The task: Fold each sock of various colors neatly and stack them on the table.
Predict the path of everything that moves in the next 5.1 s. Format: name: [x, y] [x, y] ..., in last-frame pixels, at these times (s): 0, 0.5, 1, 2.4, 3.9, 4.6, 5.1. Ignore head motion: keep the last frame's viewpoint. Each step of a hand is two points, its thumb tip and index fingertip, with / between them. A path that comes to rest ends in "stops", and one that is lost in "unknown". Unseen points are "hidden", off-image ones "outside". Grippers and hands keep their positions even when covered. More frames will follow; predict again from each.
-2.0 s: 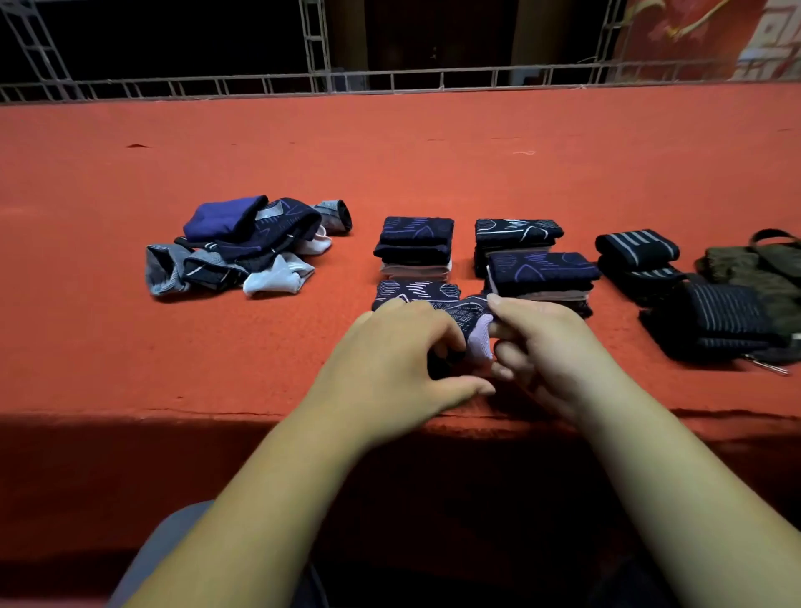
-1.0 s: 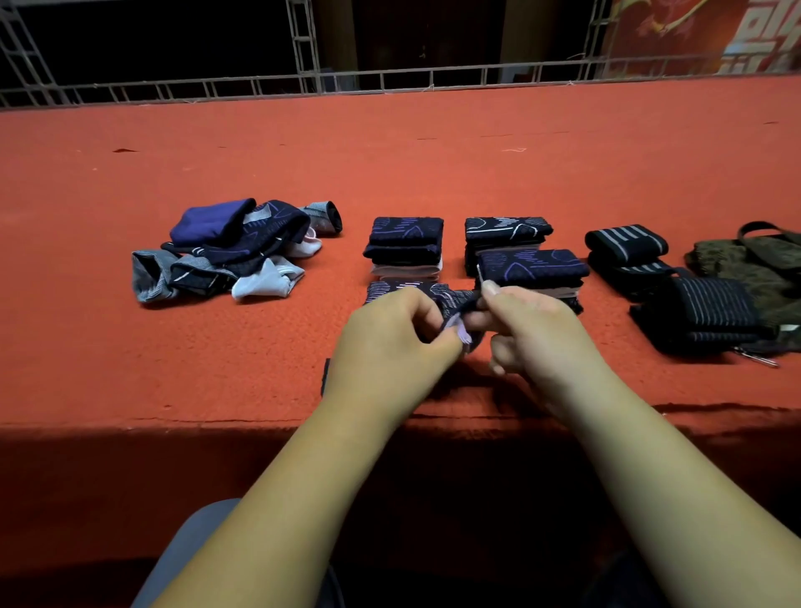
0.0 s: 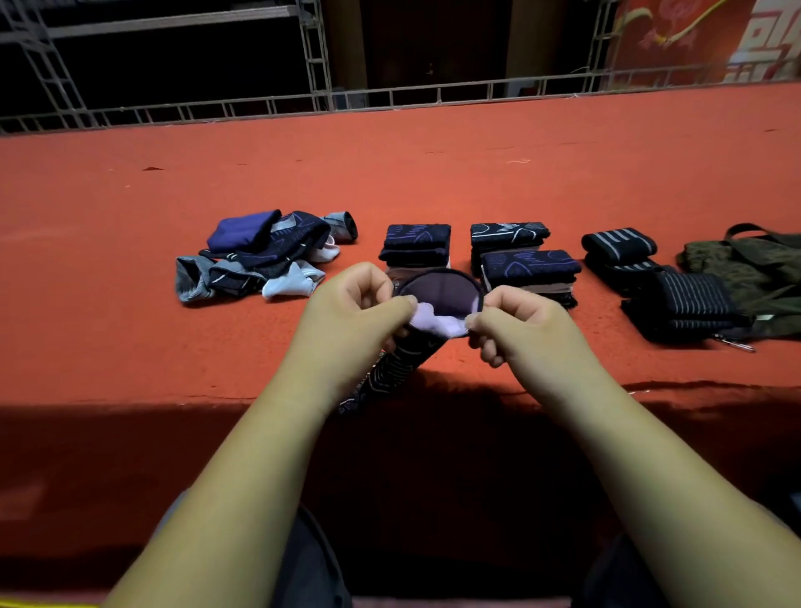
black sock with pink pattern: [413, 336] [418, 355] [423, 387] [436, 364] [446, 372] [441, 354] [437, 343]
left hand: [405, 306]/[384, 315] [357, 288]/[361, 315] [364, 274]/[364, 308] [410, 325]/[408, 305] [409, 336]/[414, 310] [420, 336]/[416, 305] [411, 352]/[420, 321]
right hand: [472, 323]/[481, 336] [483, 302]/[473, 309] [446, 339]/[442, 339] [461, 337]/[450, 337] [474, 345]/[466, 319] [462, 339]/[460, 333] [466, 348]/[450, 323]

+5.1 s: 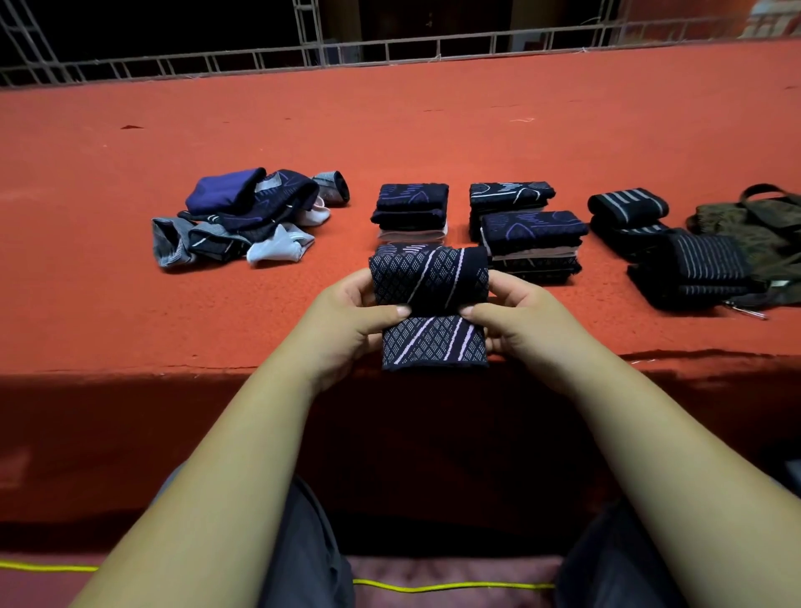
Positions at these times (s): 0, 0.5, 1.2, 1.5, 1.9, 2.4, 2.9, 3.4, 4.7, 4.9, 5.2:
black sock with pink pattern: [432, 310] [436, 310] [422, 290] [424, 260] [413, 238] [411, 251] stops
white sock with grey pattern: [280, 246] [280, 246] [280, 246] [280, 246] [280, 246] [280, 246] [280, 246] [279, 243] [368, 291] [374, 302] [399, 312]
left hand: [404, 319]/[414, 286] [381, 286]/[416, 294] [397, 284]/[373, 281] [392, 268]/[384, 254] [375, 254]/[372, 230] [377, 262]/[381, 248] [328, 264]/[335, 254] [292, 279]/[288, 260] [347, 285]/[338, 290] [356, 288]/[346, 307] [372, 293]/[367, 310]
right hand: [462, 315]/[446, 288] [474, 309]/[460, 289] [460, 300]/[464, 293] [459, 275]/[450, 257] [450, 256]/[437, 230] [442, 264]/[428, 248] [408, 289]/[397, 286] [370, 305]/[364, 306] [350, 348]/[371, 274] [392, 329]/[413, 302] [413, 324]/[421, 327]

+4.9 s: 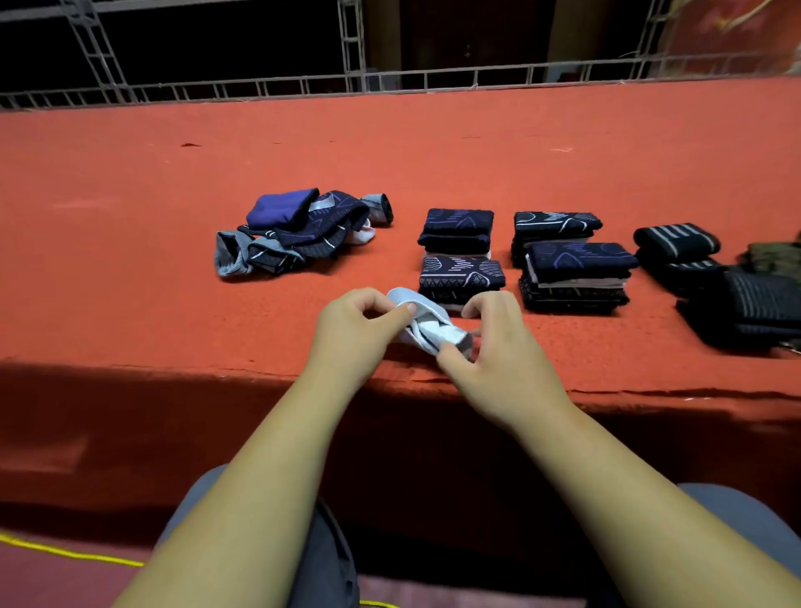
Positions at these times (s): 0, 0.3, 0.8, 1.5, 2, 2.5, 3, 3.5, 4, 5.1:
white sock with grey pattern: [428, 322] [452, 333] [450, 311] [445, 377] [466, 412] [472, 401] [482, 390] [489, 390] [487, 389] [488, 380]
left hand: [410, 307]/[399, 325] [425, 313]/[420, 329] [346, 287]/[351, 289] [401, 304]/[403, 321] [442, 325]/[453, 310] [454, 320]/[449, 325] [444, 323]/[433, 314] [458, 339]/[466, 320] [476, 346]/[465, 322] [466, 345]/[469, 330]
right hand: [445, 349]/[465, 324] [466, 346]/[471, 349] [544, 315]/[546, 336] [510, 346]/[507, 367] [459, 362]/[461, 372] [487, 363]/[452, 308] [512, 348]/[477, 313] [508, 330]/[491, 326] [517, 342]/[505, 319] [508, 337]/[500, 332]

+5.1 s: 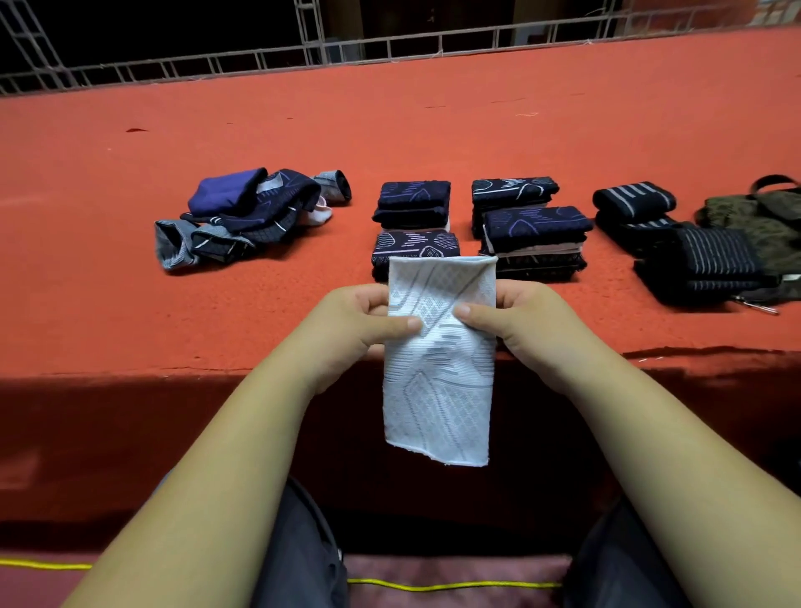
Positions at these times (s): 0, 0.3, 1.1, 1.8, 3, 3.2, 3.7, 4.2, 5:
white sock with grey pattern: [439, 357] [431, 350] [435, 365] [426, 340] [419, 318] [428, 313] [427, 327] [422, 306] [419, 265]
left hand: [417, 323]/[421, 307] [403, 324]/[410, 300] [377, 315]/[397, 301] [406, 305]/[401, 282] [391, 303]/[398, 282] [391, 306]/[404, 300] [391, 290]/[417, 309] [395, 307]/[396, 292] [379, 278]/[374, 273]
right hand: [460, 311]/[453, 307] [457, 322]/[453, 324] [494, 312]/[461, 305] [449, 316]/[438, 303] [459, 311]/[443, 289] [467, 309]/[448, 284] [499, 325]/[453, 314] [459, 306]/[452, 301] [472, 283]/[480, 271]

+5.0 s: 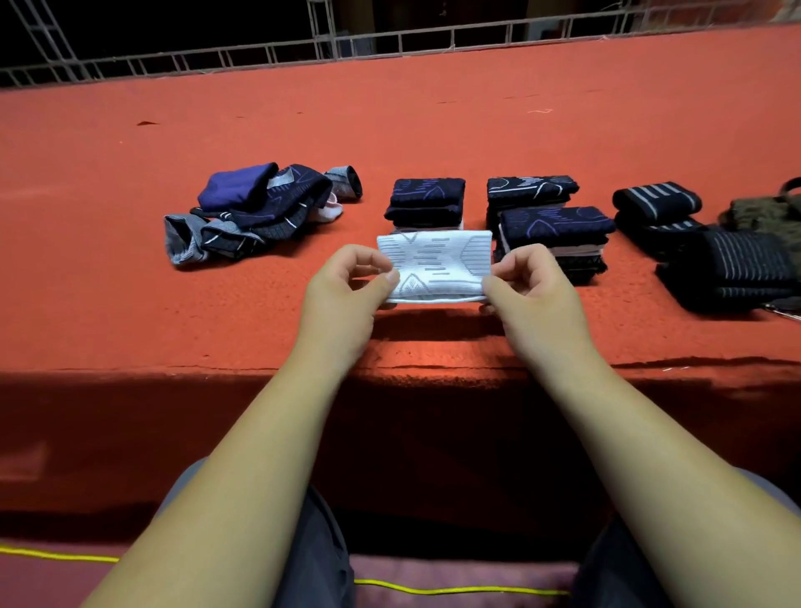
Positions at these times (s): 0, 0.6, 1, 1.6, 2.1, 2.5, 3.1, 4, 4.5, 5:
white sock with grey pattern: [434, 266] [428, 225] [428, 240] stops
black sock with white lines: [282, 227] [282, 227] [282, 227] [282, 227] [282, 227] [282, 227] [282, 227] [269, 233] [290, 262] [280, 305]
purple sock: [237, 187] [237, 187] [237, 187] [237, 187] [237, 187] [237, 187] [237, 187] [237, 187] [270, 232] [255, 260]
navy sock with purple pattern: [284, 199] [284, 199] [284, 199] [284, 199] [284, 199] [284, 199] [284, 199] [284, 199] [320, 234] [311, 269]
left hand: [392, 278]/[387, 273] [383, 246]/[390, 222] [386, 254]/[392, 244] [385, 275]/[393, 246] [371, 271]/[384, 241] [321, 276]/[340, 271] [251, 286]/[270, 277] [240, 262]/[248, 241] [261, 267]/[268, 254] [213, 293]/[223, 278]
right hand: [489, 286]/[498, 273] [473, 255]/[468, 223] [464, 270]/[465, 235] [461, 277]/[464, 237] [471, 273]/[465, 248] [418, 312]/[410, 310] [328, 312]/[323, 310] [278, 242]/[266, 227] [309, 271]/[290, 248] [319, 314]/[314, 309]

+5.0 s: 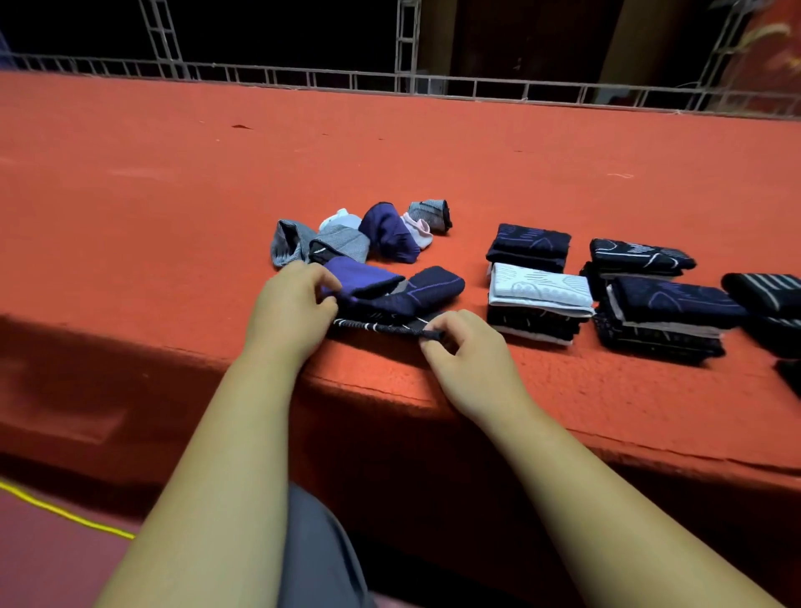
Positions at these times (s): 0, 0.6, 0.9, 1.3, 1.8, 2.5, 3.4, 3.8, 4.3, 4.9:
black sock with white lines: [386, 327] [417, 356] [445, 370] [503, 386] [547, 410] [573, 392] [575, 416] [582, 417] [583, 417] [573, 395]
purple sock: [360, 277] [367, 285] [252, 343] [309, 316] stops
navy sock with purple pattern: [411, 296] [425, 314] [353, 289] [374, 313] stops
left hand: [326, 303]/[339, 291] [359, 310]/[377, 293] [306, 285]/[327, 265] [458, 353]/[473, 321] [553, 366]/[560, 327] [568, 352]/[567, 337] [534, 357]/[556, 342] [522, 353]/[549, 355] [572, 381]/[563, 362] [561, 383]/[557, 348]
right hand: [427, 344]/[425, 339] [469, 392]/[471, 383] [534, 399]/[535, 392] [588, 385]/[587, 365] [656, 413]/[638, 382] [645, 383]/[636, 377] [654, 389]/[626, 362] [662, 367]/[643, 365] [633, 393]/[641, 347] [621, 384]/[609, 364]

